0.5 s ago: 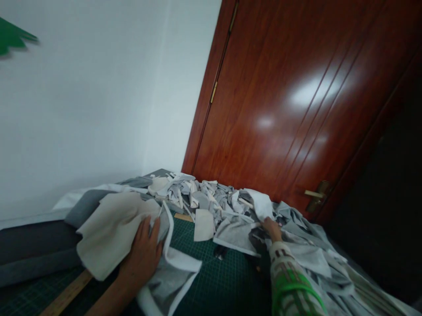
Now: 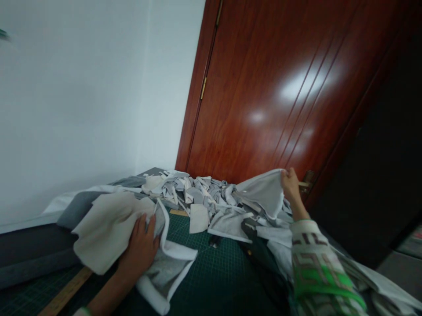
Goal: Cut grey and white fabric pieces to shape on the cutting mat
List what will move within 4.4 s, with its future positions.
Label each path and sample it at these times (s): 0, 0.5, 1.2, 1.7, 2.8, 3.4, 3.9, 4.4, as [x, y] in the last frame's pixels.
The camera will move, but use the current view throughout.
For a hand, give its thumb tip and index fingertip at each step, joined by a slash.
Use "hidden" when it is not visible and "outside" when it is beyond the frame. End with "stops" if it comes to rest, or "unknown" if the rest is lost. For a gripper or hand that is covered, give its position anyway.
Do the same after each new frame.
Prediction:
light grey fabric piece with curled white edges: [264, 191] outside outside outside outside outside outside outside
left hand: [155, 234]/[153, 219] [199, 232]/[199, 203] [235, 250]/[232, 229] [189, 206]/[188, 189] outside outside/[229, 272] [223, 305]/[229, 271] outside/[250, 290]
right hand: [280, 169]/[280, 173] [314, 161]/[323, 166] unknown

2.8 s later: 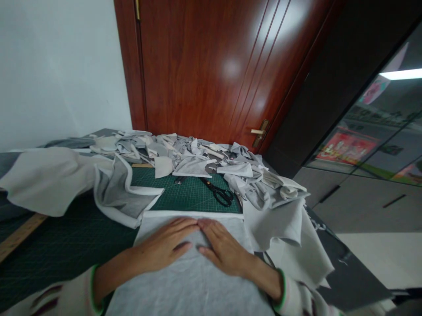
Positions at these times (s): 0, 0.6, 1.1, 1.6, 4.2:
light grey fabric piece with curled white edges: [191, 272] [189, 256] [185, 255] [183, 260] [186, 237]
left hand: [189, 245]/[201, 229] [186, 223]/[188, 200] [182, 217]/[188, 199] [195, 238]/[200, 204] unknown
right hand: [200, 251]/[196, 226] [212, 217]/[212, 202] [229, 305]/[220, 257] outside [237, 229]/[235, 224]

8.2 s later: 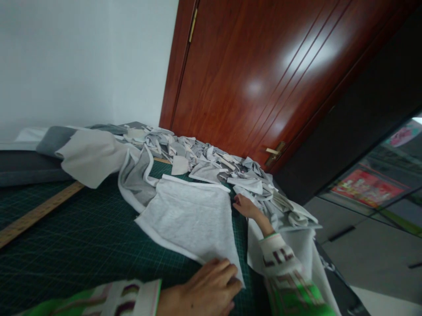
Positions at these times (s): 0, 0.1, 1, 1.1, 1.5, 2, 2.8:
black tailor's scissors: [234, 198] [235, 200] [245, 211] [246, 212] [274, 220] [287, 279] [244, 255]
left hand: [233, 308]/[239, 295] [233, 305]/[240, 293] [228, 307]/[241, 294] [226, 309]/[241, 295] [227, 305]/[242, 291] outside/[247, 297] outside/[251, 314]

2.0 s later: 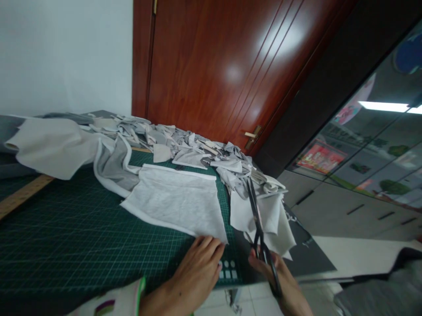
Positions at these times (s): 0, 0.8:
black tailor's scissors: [258, 230] [227, 222]
left hand: [219, 263]/[229, 249] [219, 280]/[231, 257]
right hand: [251, 258]/[253, 260] [228, 240]/[229, 241]

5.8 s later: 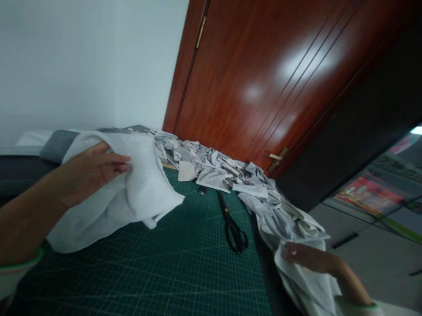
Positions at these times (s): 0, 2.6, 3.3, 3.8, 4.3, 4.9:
light grey fabric piece with curled white edges: [122, 193] [111, 194] [111, 198] [111, 192] [149, 181] [260, 193]
short wooden ruler: [170, 167] [170, 167] [177, 155] [225, 107] [305, 204] [306, 177]
left hand: [133, 160]/[126, 150] [112, 165]/[102, 163] [112, 165]/[97, 166] [111, 163]/[93, 159] [176, 148]/[166, 143] [280, 135]/[276, 126]
right hand: [287, 250]/[286, 252] [206, 177]/[208, 178] [202, 179]/[205, 179] [232, 166]/[231, 168] [277, 220]/[277, 225] [271, 196]/[272, 198]

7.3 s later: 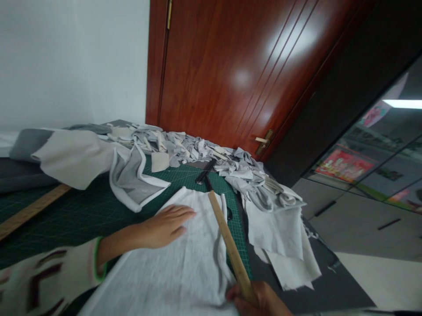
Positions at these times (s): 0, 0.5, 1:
light grey fabric piece with curled white edges: [175, 263] [166, 256] [151, 262]
short wooden ruler: [230, 244] [212, 239] [186, 232]
left hand: [183, 228]/[196, 217] [157, 217]/[165, 204] [152, 232]/[158, 212]

